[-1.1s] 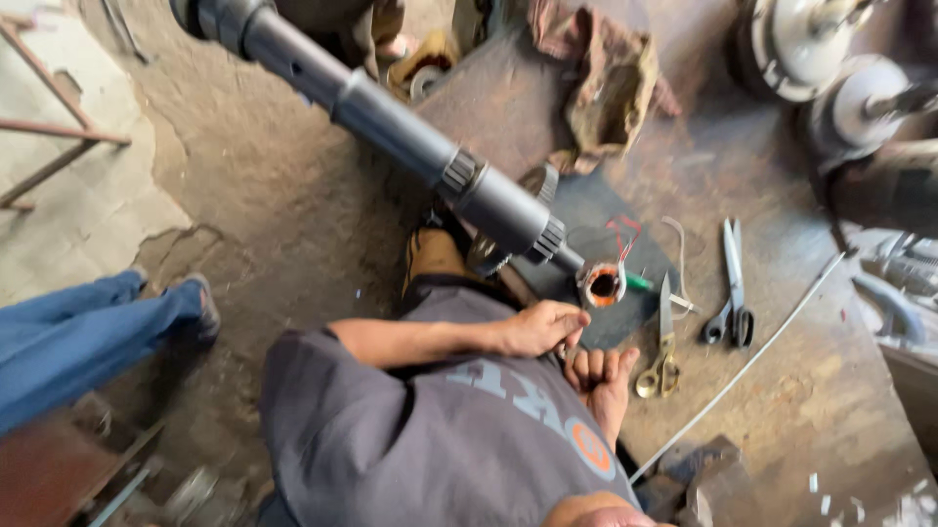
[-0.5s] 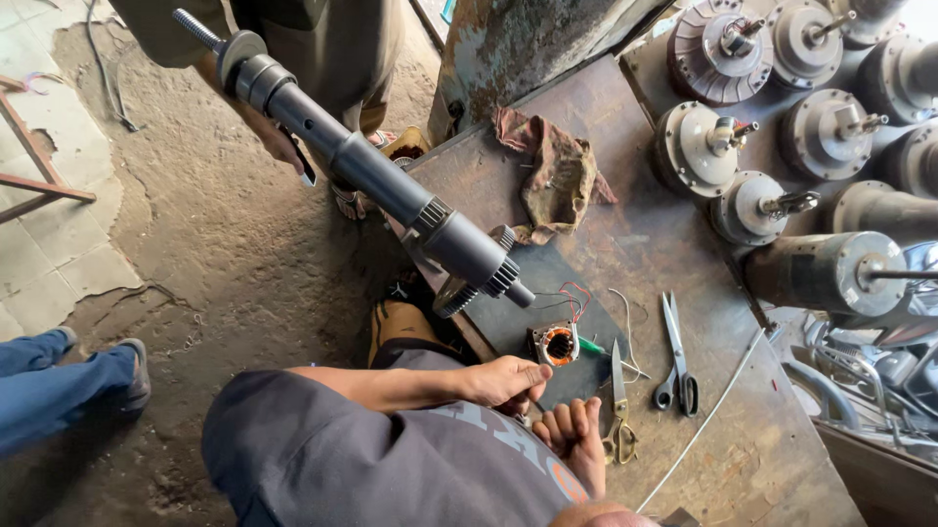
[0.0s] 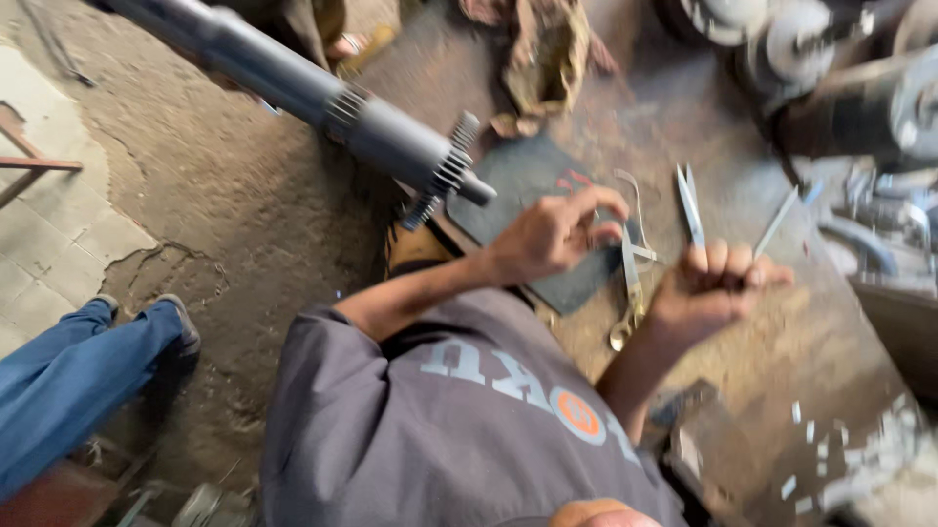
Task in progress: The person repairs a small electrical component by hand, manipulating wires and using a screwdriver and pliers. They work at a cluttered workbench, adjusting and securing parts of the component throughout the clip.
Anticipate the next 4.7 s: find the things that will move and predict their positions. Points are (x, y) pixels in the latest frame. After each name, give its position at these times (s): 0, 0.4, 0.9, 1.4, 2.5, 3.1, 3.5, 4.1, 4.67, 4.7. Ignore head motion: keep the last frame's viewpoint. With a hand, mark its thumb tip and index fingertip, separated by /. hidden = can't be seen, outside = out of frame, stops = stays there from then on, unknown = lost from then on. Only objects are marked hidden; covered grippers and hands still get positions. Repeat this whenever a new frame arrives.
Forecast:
left hand: (611, 239)/(611, 215) (644, 226)/(652, 185) (593, 204)/(590, 197) (580, 196)/(594, 177) (580, 279)/(587, 269) (556, 286)/(563, 279) (553, 293)/(564, 286) (515, 280)/(526, 273) (411, 180)/(409, 171) (411, 178)/(408, 169)
right hand: (787, 281)/(750, 286) (779, 217)/(730, 226) (745, 207)/(702, 220) (716, 198)/(680, 207) (601, 295)/(591, 286) (552, 305)/(548, 291) (543, 306)/(536, 302) (532, 300)/(534, 290) (524, 308)/(521, 305) (523, 309)/(521, 306)

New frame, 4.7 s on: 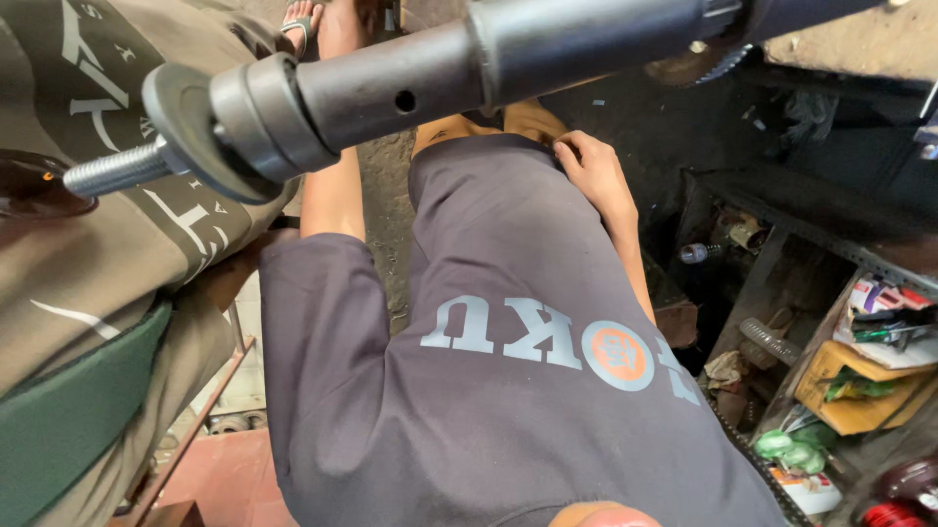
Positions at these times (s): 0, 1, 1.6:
left hand: (376, 91)/(369, 83) outside (661, 35)/outside
right hand: (554, 146)/(555, 141) outside outside

